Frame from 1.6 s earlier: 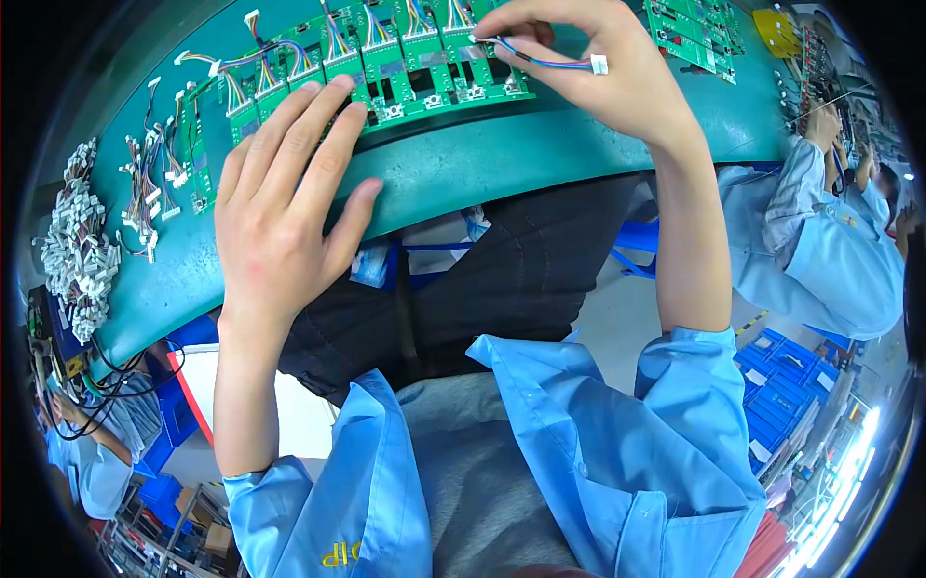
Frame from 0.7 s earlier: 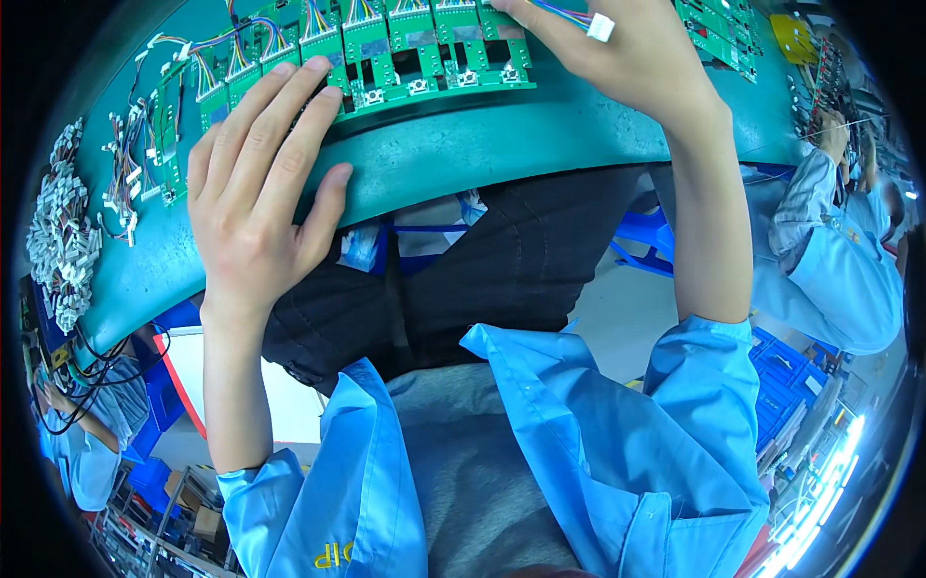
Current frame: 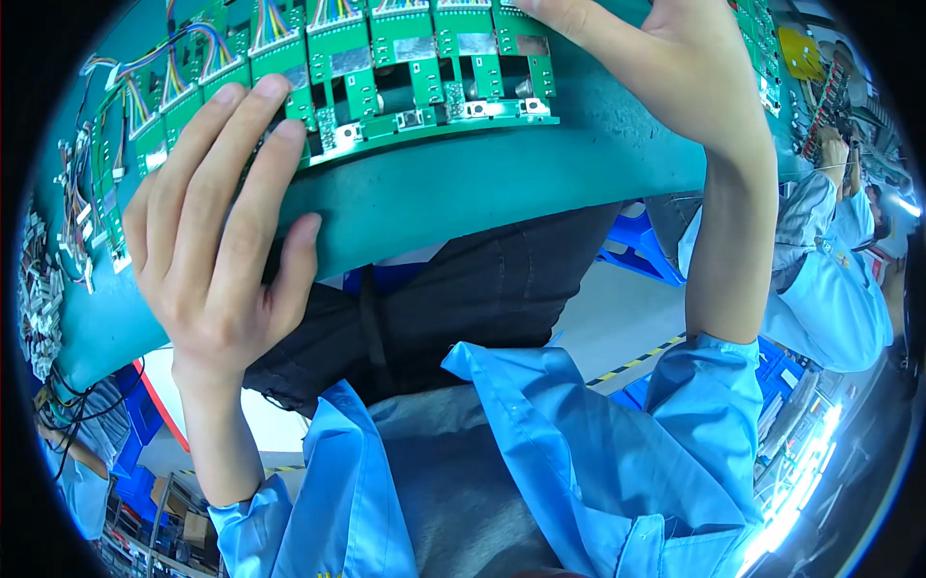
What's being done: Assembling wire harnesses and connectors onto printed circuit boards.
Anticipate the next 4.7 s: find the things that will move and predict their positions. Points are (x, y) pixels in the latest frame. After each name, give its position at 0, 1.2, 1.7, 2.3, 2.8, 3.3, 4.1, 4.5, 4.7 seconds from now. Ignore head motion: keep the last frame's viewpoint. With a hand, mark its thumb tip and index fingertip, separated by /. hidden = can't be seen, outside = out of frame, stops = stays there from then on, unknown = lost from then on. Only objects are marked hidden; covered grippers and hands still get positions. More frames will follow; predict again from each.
long green circuit board panel with wires: (330, 79) (330, 79) (330, 79) (330, 79) (330, 79) (330, 79) (282, 59) (270, 61) (267, 49)
multicolored wire harness with white plugs: hidden (570, 36) outside hidden hidden hidden hidden hidden hidden
left hand: (289, 202)/(300, 122) (292, 186)/(310, 112) (268, 146)/(280, 71) (270, 158)/(277, 83) (270, 158)/(282, 86) (265, 156)/(273, 84) (122, 177)/(76, 119) (112, 106)/(99, 97) (105, 99)/(108, 86)
right hand: (530, 10)/(548, 22) (515, 15)/(524, 17) outside outside outside outside outside outside outside

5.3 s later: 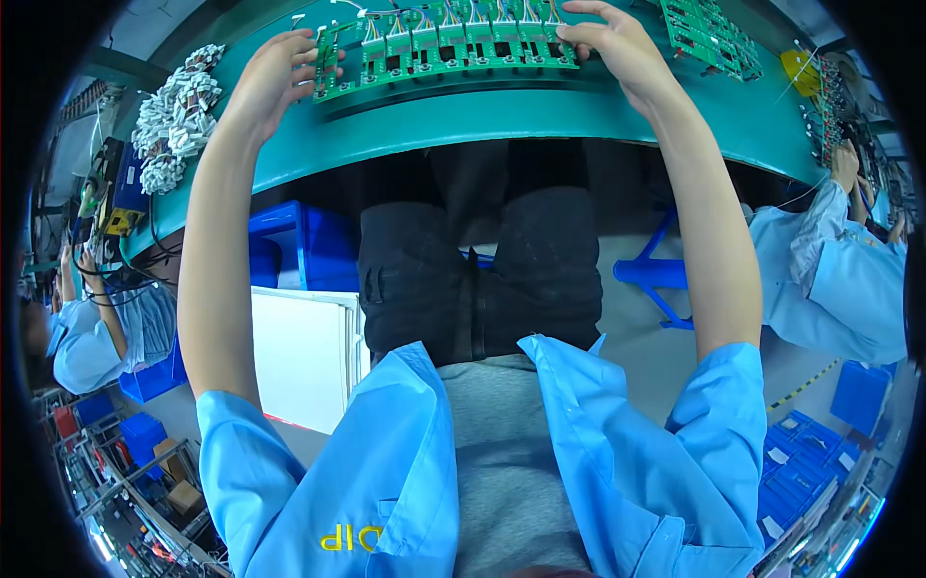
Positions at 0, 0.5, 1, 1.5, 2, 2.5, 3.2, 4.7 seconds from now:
long green circuit board panel with wires: (449, 46) (444, 50) (457, 44) outside (753, 3) (787, 71) (789, 122) (789, 122)
multicolored wire harness with white plugs: (554, 9) outside outside (728, 46) (804, 103) (844, 147) (822, 158) hidden
left hand: (311, 40)/(320, 37) (298, 33)/(341, 24) (294, 6)/(334, 11) outside unknown
right hand: (562, 32)/(560, 16) (565, 34)/(560, 11) (594, 32)/(585, 8) (730, 3)/outside (812, 62)/(807, 48) (816, 151)/(819, 147) (770, 171)/(787, 157) outside

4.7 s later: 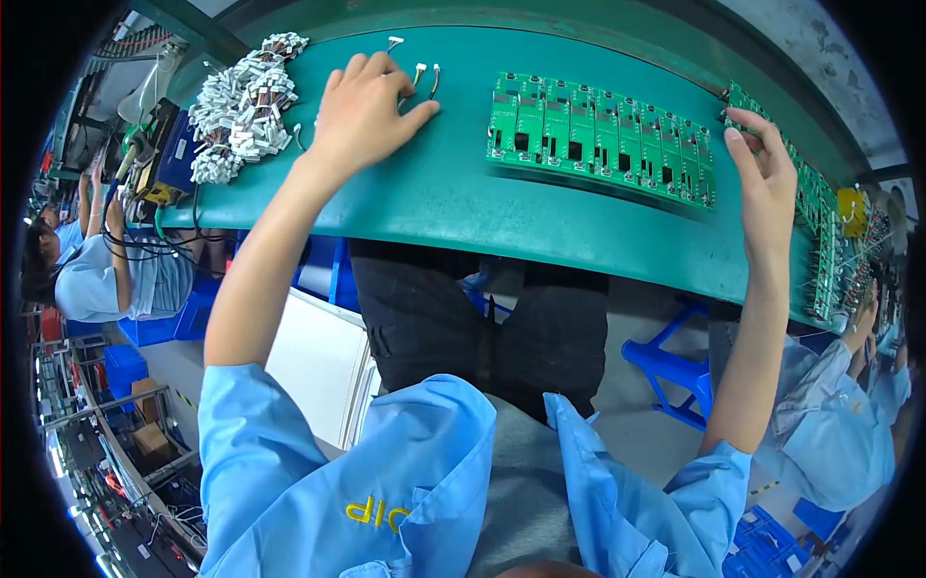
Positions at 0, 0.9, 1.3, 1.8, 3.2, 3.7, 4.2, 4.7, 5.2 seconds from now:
long green circuit board panel: (605, 137) (605, 137) (605, 137) (605, 137) (605, 137) (604, 138) (594, 139) (582, 139) (582, 139)
multicolored wire harness with white plugs: hidden (465, 76) (527, 86) (617, 105) (639, 133) (751, 161) (737, 210) (554, 263) (609, 204)
multicolored wire harness with white plugs: hidden (445, 161) (475, 183) (476, 204) (409, 126) (436, 155) (497, 58) (606, 22) (555, 122)
left hand: (412, 91)/(401, 89) (453, 76)/(465, 79) (465, 149)/(476, 126) (450, 190)/(466, 171) (451, 131)/(468, 109) (465, 187)/(476, 190) (511, 80)/(524, 87) (583, 47)/(576, 53) (561, 142)/(559, 139)
right hand: (730, 137)/(726, 115) (569, 168)/(560, 147) (500, 143)/(496, 128) (580, 135)/(570, 130) (611, 149)/(599, 138) (725, 166)/(715, 158) (712, 221)/(705, 211) (549, 275)/(545, 271) (599, 210)/(590, 201)

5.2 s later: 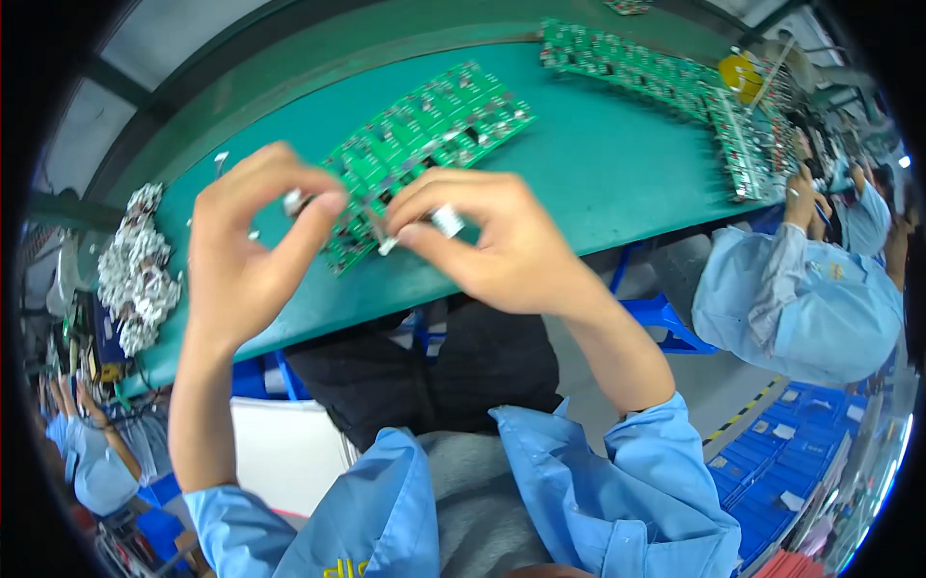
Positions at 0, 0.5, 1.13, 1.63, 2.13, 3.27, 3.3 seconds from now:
multicolored wire harness with white plugs: (420, 228) (433, 224) (321, 187) hidden hidden hidden hidden
multicolored wire harness with white plugs: (301, 202) (334, 193) (280, 213) (295, 219) (301, 223) stops
left hand: (332, 206)/(332, 202) (368, 258)/(368, 240) (296, 235)/(293, 229) (305, 228)/(296, 229) (304, 232)/(294, 236) stops
right hand: (414, 239)/(397, 238) (404, 254)/(385, 253) (326, 199)/(332, 196) (365, 195)/(377, 189) (362, 187)/(370, 179) (351, 194)/(350, 187) (349, 194)/(349, 187)

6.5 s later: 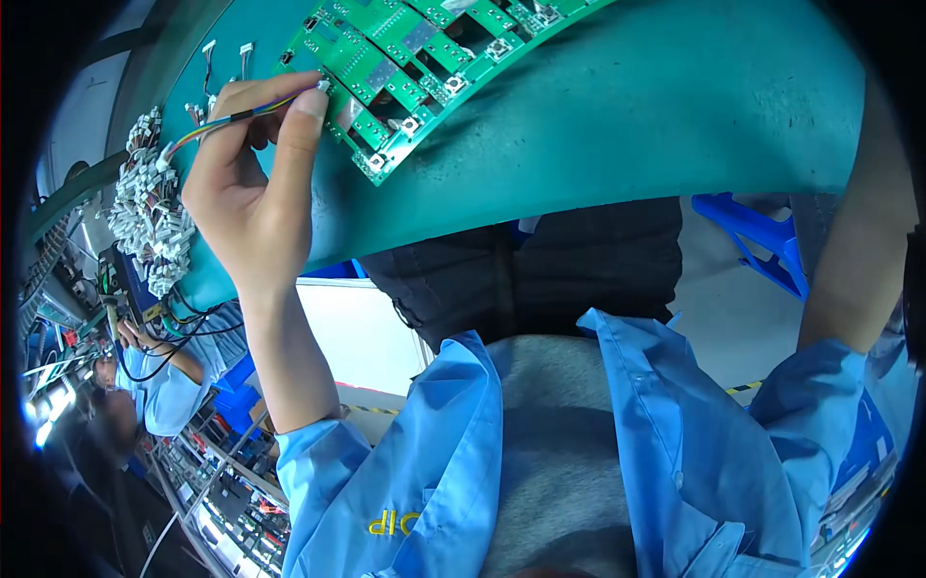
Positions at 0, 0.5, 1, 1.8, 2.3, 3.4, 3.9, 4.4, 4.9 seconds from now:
multicolored wire harness with white plugs: hidden hidden hidden hidden (739, 71) (618, 96) (663, 101) (648, 131) (650, 170)
multicolored wire harness with white plugs: (239, 116) (244, 120) (246, 114) (249, 91) (233, 47) stops
small green circuit board with jacks: hidden hidden hidden (822, 68) (630, 106) (546, 148) (566, 157) (569, 161) (563, 143)
left hand: (310, 100)/(310, 81) (307, 101)/(307, 90) (315, 99)/(312, 94) (324, 103)/(321, 103) (238, 116)/(211, 98) (557, 226)/(512, 126) (561, 228)/(516, 131) (572, 233)/(517, 133) (562, 218)/(507, 121)

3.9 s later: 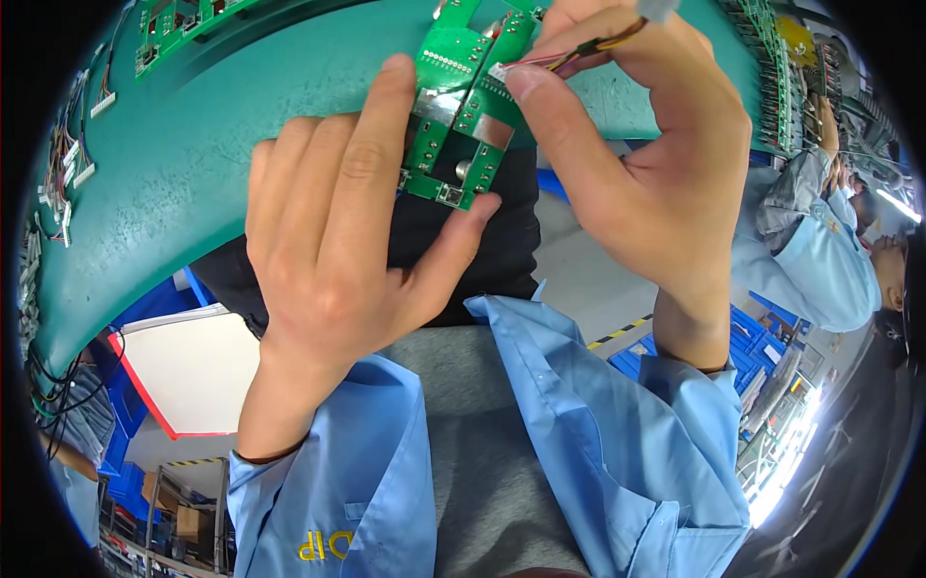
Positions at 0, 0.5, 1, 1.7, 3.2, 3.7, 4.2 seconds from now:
multicolored wire harness with white plugs: (586, 49) (579, 70) (561, 116) (561, 98) (515, 24) (472, 21) (495, 24)
small green circuit board with jacks: (466, 104) (474, 106) (462, 91) (485, 83) (474, 61) (460, 81) (480, 86)
left hand: (447, 192)/(417, 70) (461, 195)/(416, 74) (448, 181)/(404, 62) (121, 112)/(108, 96) (413, 41)/(409, 13) (410, 36)/(399, 7) (415, 37)/(406, 2)
right hand: (538, 106)/(539, 79) (509, 106)/(526, 91) (529, 89)/(531, 78) (518, 109)/(520, 75) (506, 53)/(502, 29) (500, 57)/(501, 34) (512, 49)/(520, 30)

